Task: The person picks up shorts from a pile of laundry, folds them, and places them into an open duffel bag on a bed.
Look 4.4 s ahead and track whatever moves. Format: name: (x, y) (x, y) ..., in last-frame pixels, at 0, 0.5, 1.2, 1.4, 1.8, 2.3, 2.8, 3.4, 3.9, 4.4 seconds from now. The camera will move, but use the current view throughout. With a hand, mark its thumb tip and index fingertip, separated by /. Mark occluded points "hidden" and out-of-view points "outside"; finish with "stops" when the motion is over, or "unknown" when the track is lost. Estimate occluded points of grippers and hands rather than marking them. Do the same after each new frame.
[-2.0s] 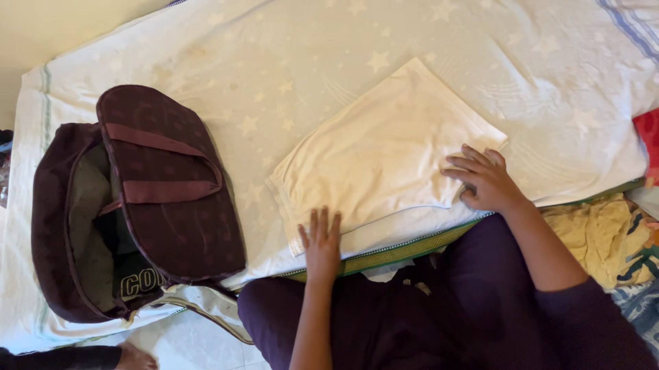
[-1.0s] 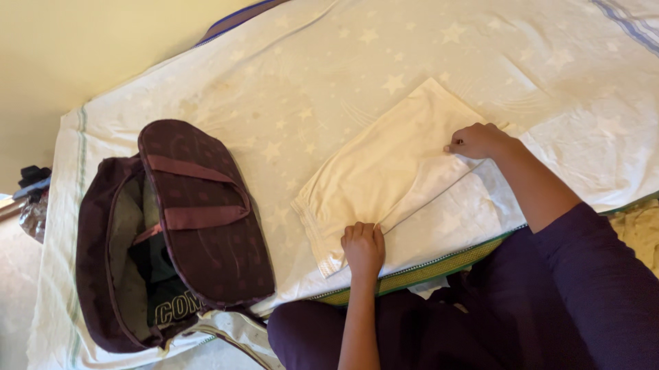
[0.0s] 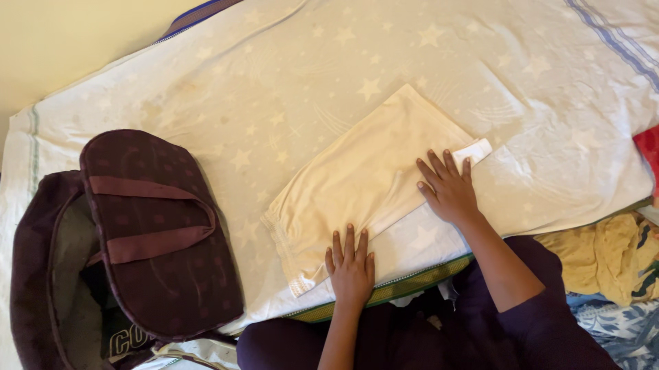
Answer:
cream shorts: (373, 180) (363, 187) (377, 178) (376, 179) (376, 178) (379, 174) (396, 161) (403, 154) stops
left hand: (371, 254)/(363, 231) (298, 287)/(282, 277) (307, 269)/(298, 269) (315, 262)/(297, 261) (320, 263)/(284, 261) (310, 260)/(281, 264) (352, 217)/(330, 206) (410, 211)/(414, 178) (374, 234)/(358, 219) (374, 233)/(357, 218)
right hand: (420, 184)/(420, 161) (442, 158)/(445, 135) (368, 250)/(373, 209) (363, 252)/(375, 209) (367, 246)/(375, 211) (367, 250)/(366, 220) (363, 255)/(362, 223) (363, 256)/(367, 237) (383, 263)/(371, 233) (402, 204)/(403, 205)

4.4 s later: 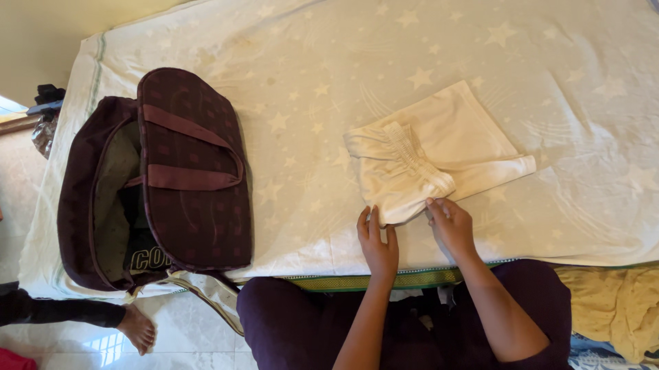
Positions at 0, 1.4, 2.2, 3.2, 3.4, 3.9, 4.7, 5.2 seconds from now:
cream shorts: (438, 152) (438, 155) (467, 131) (401, 196) (392, 203) (391, 203) stops
left hand: (390, 225)/(376, 206) (392, 228)/(365, 205) (498, 169)/(509, 141) (351, 248)/(362, 227) (356, 250)/(363, 242) (411, 272)/(409, 267) (427, 226)/(418, 220) (408, 252)/(385, 225)
right hand: (425, 202)/(426, 204) (428, 214)/(437, 179) (454, 198)/(454, 194) (393, 251)/(379, 236) (393, 265)/(385, 245) (479, 240)/(491, 224) (463, 220)/(476, 215) (456, 222)/(481, 213)

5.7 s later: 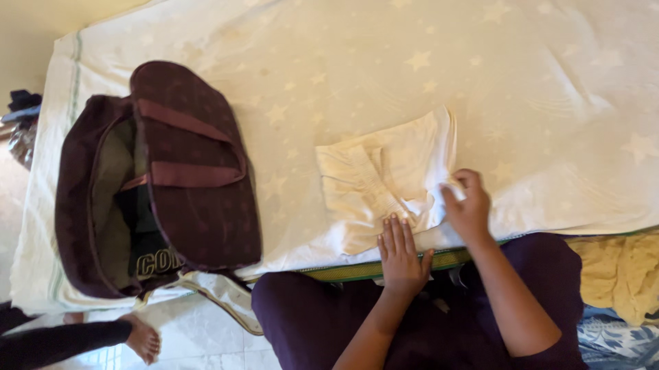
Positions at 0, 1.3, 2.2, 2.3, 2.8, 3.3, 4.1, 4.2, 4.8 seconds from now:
cream shorts: (389, 180) (362, 187) (361, 189) (363, 188) (360, 190) (363, 193) (356, 194) stops
left hand: (430, 247)/(401, 219) (338, 256)/(341, 259) (338, 232)/(341, 245) (337, 232)/(340, 244) (372, 230)/(348, 209) (355, 232)/(337, 231) (338, 231)/(324, 228) (337, 231)/(325, 228) (326, 223)/(320, 218)
right hand: (440, 189)/(451, 177) (337, 242)/(341, 235) (351, 268)/(341, 252) (351, 262)/(340, 253) (333, 190)/(330, 164) (335, 188)/(334, 163) (332, 217)/(330, 189) (331, 217)/(328, 189) (336, 208)/(334, 184)

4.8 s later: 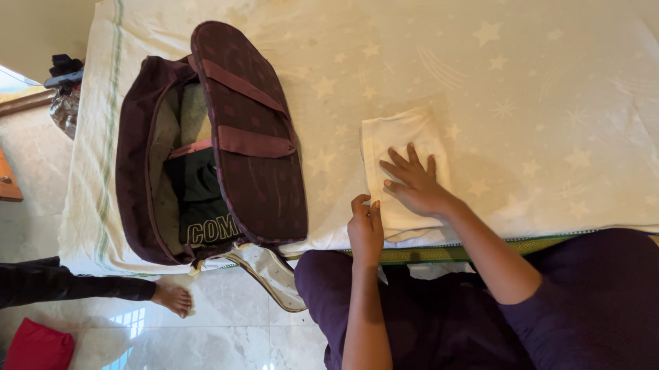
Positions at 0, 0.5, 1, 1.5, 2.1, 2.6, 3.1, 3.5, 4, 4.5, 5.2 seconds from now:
left hand: (377, 204)/(369, 199) (384, 206)/(376, 202) (414, 219)/(407, 197) (427, 220)/(410, 192) (430, 221)/(408, 191) (433, 222)/(419, 203) (432, 222)/(423, 198) (436, 224)/(424, 194) (437, 219)/(427, 191) (432, 223)/(428, 193) (461, 233)/(451, 195)
right hand: (387, 189)/(383, 164) (405, 229)/(388, 195) (380, 253)/(379, 220) (379, 280)/(364, 257) (369, 191)/(368, 153) (355, 164)/(352, 136) (353, 145)/(352, 117) (356, 169)/(360, 135) (364, 233)/(357, 199) (391, 157)/(404, 123) (357, 164)/(365, 132)

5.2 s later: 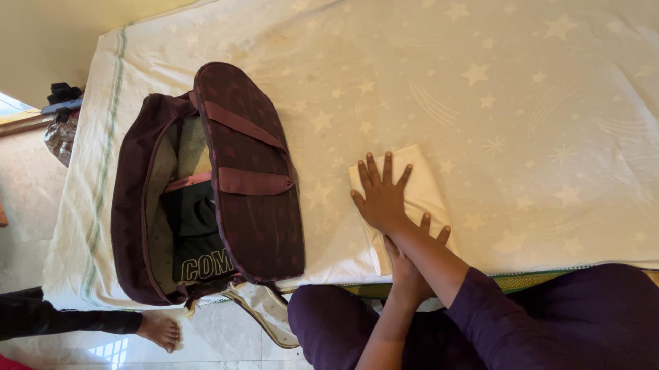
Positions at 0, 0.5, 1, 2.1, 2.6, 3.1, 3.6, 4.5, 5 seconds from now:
cream shorts: (404, 208) (398, 206) (398, 208) (397, 211) (399, 206) (399, 207) (409, 209) (410, 204) (461, 199)
left hand: (457, 267)/(447, 228) (405, 241)/(395, 218) (349, 233)/(344, 221) (381, 252)/(365, 243) (383, 249)/(364, 235) (383, 247)/(357, 232) (387, 237)/(362, 221) (399, 235)/(385, 222) (385, 233)/(358, 219)
right hand: (354, 193)/(361, 162) (360, 181)/(352, 167) (351, 254)/(343, 228) (426, 265)/(415, 234) (403, 268)/(402, 233) (382, 204)/(379, 175) (428, 263)/(428, 236) (405, 276)/(413, 239) (500, 205)/(497, 185)

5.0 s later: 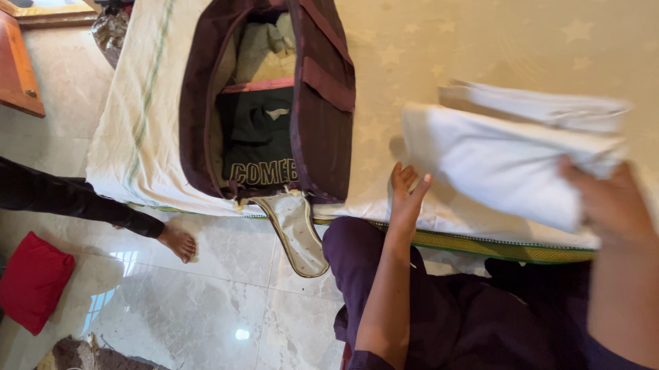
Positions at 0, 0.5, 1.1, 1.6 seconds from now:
cream shorts: (520, 152) (510, 156) (248, 53) (298, 120)
left hand: (428, 176)/(399, 163) (422, 181)/(428, 157) (247, 82)/(203, 61) (275, 107)/(238, 93)
right hand: (562, 162)/(564, 143) (613, 19)/outside (270, 54)/(275, 9) (333, 101)/(341, 77)

